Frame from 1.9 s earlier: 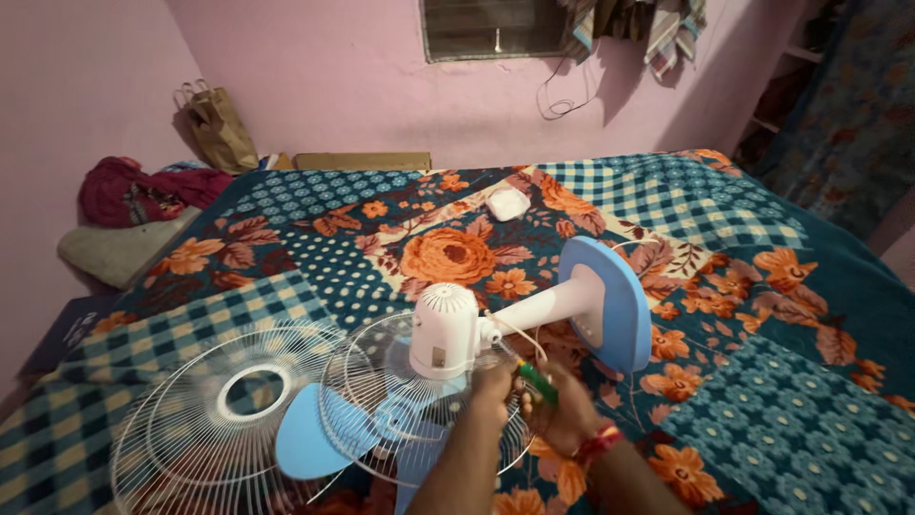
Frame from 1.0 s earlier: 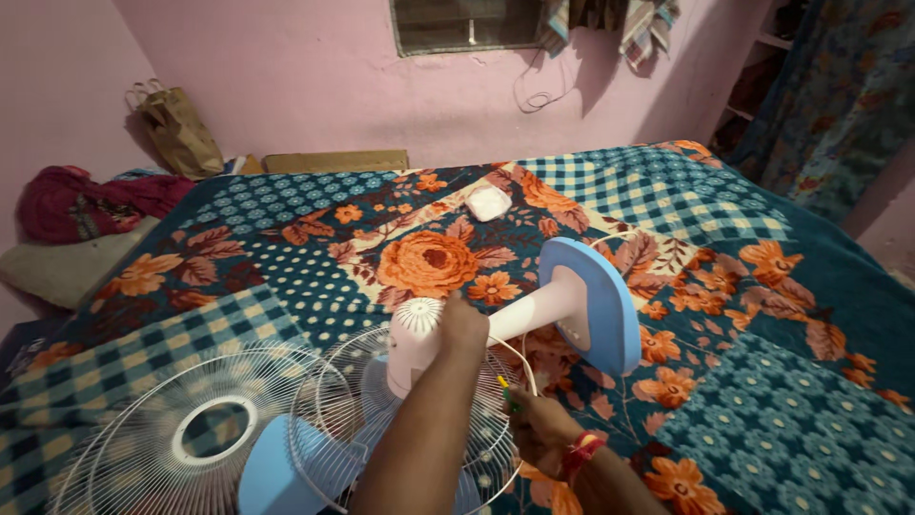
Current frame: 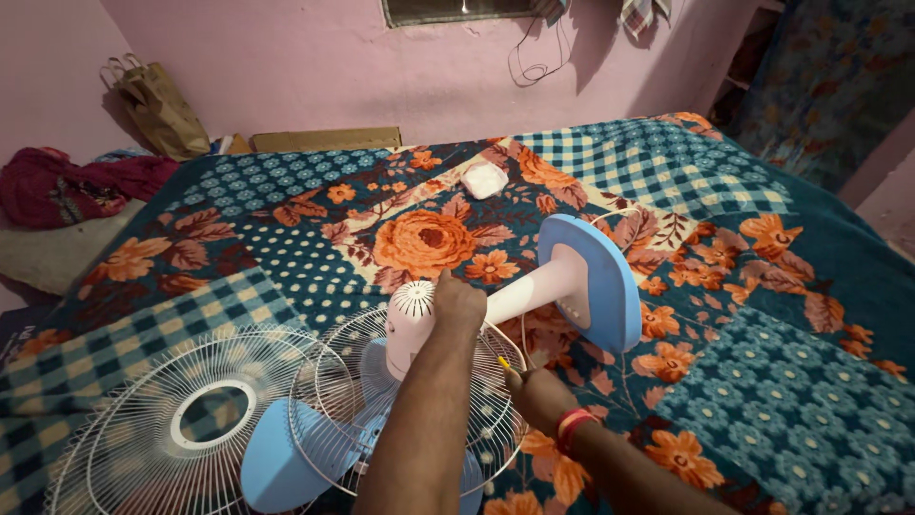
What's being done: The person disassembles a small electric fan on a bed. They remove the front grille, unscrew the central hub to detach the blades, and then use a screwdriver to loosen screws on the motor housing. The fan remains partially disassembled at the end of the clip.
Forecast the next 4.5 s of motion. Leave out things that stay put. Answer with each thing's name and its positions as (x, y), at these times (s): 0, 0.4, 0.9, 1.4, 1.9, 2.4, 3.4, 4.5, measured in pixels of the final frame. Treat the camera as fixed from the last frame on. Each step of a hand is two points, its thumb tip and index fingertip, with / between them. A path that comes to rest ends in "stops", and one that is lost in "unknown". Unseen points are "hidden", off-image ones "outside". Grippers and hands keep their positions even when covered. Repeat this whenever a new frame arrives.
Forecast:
green and yellow screwdriver: (509, 370) (514, 362) (507, 367) (498, 382) (499, 390) (507, 374) (509, 377) (508, 359)
left hand: (474, 296)/(471, 305) (473, 293)/(469, 306) (472, 299)/(469, 310) (472, 302)/(469, 310) (474, 299)/(469, 307) (474, 304)/(468, 310) (513, 385)/(526, 392) (490, 367)/(493, 364)
right hand: (508, 374)/(518, 394) (513, 364)/(528, 368) (508, 367)/(520, 379) (495, 371)/(498, 389) (511, 379)/(489, 386) (497, 363)/(504, 382) (517, 383)/(517, 366) (502, 376)/(515, 386)

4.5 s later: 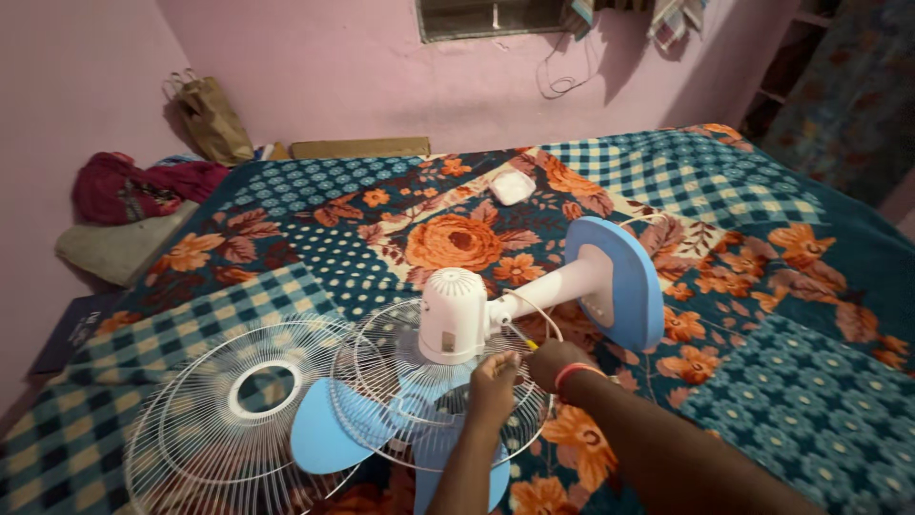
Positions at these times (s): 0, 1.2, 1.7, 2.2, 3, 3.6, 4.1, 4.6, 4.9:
left hand: (517, 353)/(520, 351) (523, 330)/(530, 336) (490, 311)/(481, 318) (480, 304)/(467, 258) (480, 313)/(466, 267) stops
right hand: (527, 363)/(539, 374) (526, 363)/(531, 368) (521, 346)/(524, 368) (538, 352)/(542, 357) (523, 343)/(521, 359) (534, 358)/(538, 364) (523, 344)/(529, 354) (526, 345)/(538, 365) (523, 347)/(530, 367)

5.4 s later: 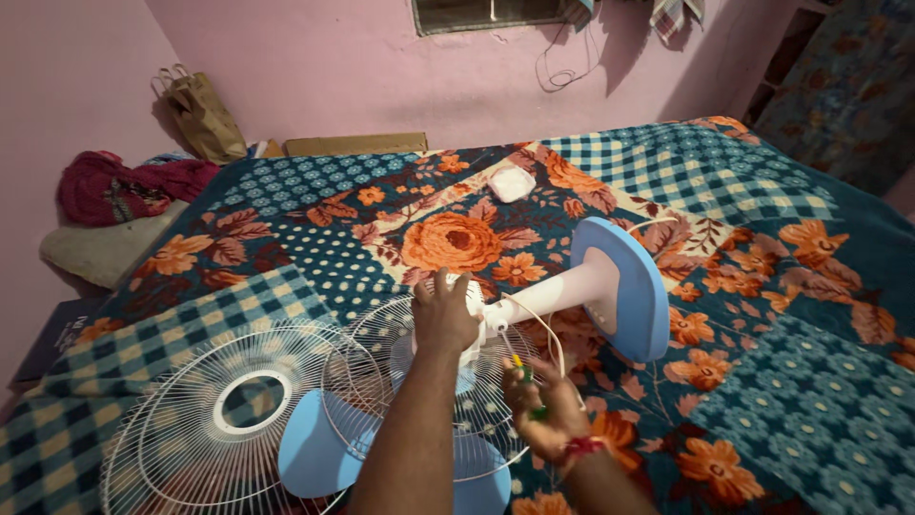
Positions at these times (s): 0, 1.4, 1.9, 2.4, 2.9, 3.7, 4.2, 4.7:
green and yellow screwdriver: (522, 372) (520, 366) (534, 354) (528, 371) (530, 370) (530, 371) (534, 363) (534, 358)
left hand: (481, 319)/(464, 273) (481, 316)/(467, 272) (500, 323)/(474, 279) (517, 354)/(524, 361) (529, 351)/(531, 360) (528, 357)/(533, 366) (532, 351)/(534, 363) (518, 348)/(531, 362)
right hand: (537, 357)/(512, 360) (518, 375)/(518, 389) (539, 358)/(540, 347) (545, 382)/(540, 381) (539, 392)/(543, 362) (544, 384)/(547, 375) (549, 393)/(538, 367) (547, 387)/(545, 362)

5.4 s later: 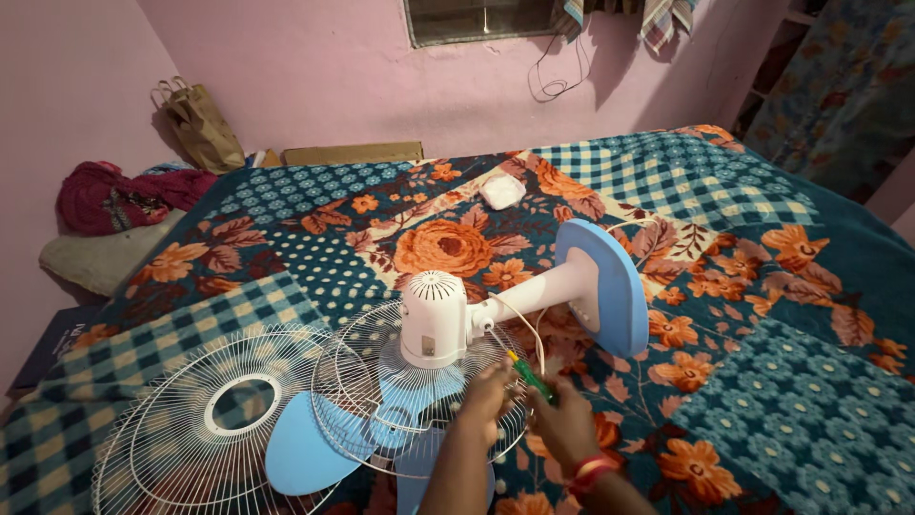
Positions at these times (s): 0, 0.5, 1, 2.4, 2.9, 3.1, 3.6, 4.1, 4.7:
green and yellow screwdriver: (522, 369) (520, 375) (516, 379) (526, 383) (517, 378) (514, 388) stops
left hand: (506, 356)/(519, 368) (511, 367)/(524, 377) (517, 357)/(518, 374) (520, 366)/(522, 380) (506, 370)/(511, 381) (517, 371)/(515, 388) (521, 380)/(525, 383) stops
right hand: (536, 384)/(529, 390) (537, 390)/(532, 379) (529, 411)/(506, 391) (532, 413)/(523, 385) (529, 400)/(526, 407) (520, 409)/(523, 397) (518, 403)/(513, 414) stops

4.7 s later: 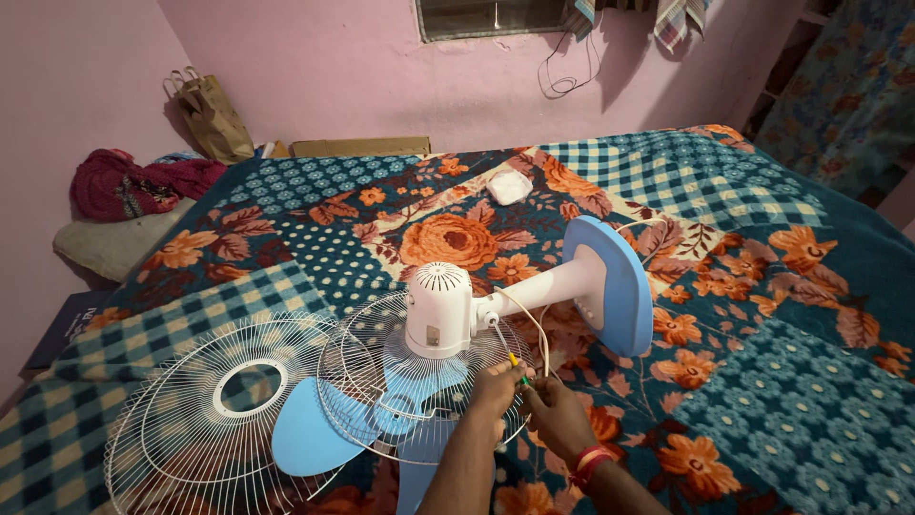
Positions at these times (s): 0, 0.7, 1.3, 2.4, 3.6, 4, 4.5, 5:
green and yellow screwdriver: (520, 375) (520, 369) (527, 360) (521, 364) (531, 366) (529, 358) (530, 355) (522, 362)
right hand: (524, 385)/(524, 392) (525, 381)/(526, 388) (539, 372)/(538, 375) (534, 379)/(524, 375) (539, 384)/(545, 362) (536, 382)/(538, 354) (552, 368)/(554, 352) (533, 393)/(517, 365)

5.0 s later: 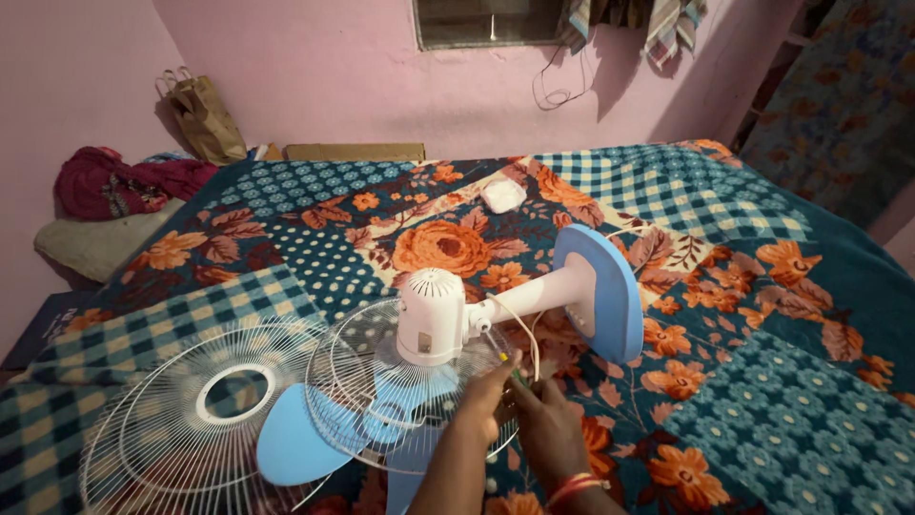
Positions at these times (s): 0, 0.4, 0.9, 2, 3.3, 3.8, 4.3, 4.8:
right hand: (524, 402)/(508, 375) (543, 373)/(527, 383) (523, 403)/(512, 382) (510, 393)/(525, 372) (533, 383)/(529, 393) (530, 385)/(542, 380) (531, 389)/(538, 388) (535, 392)/(521, 399)

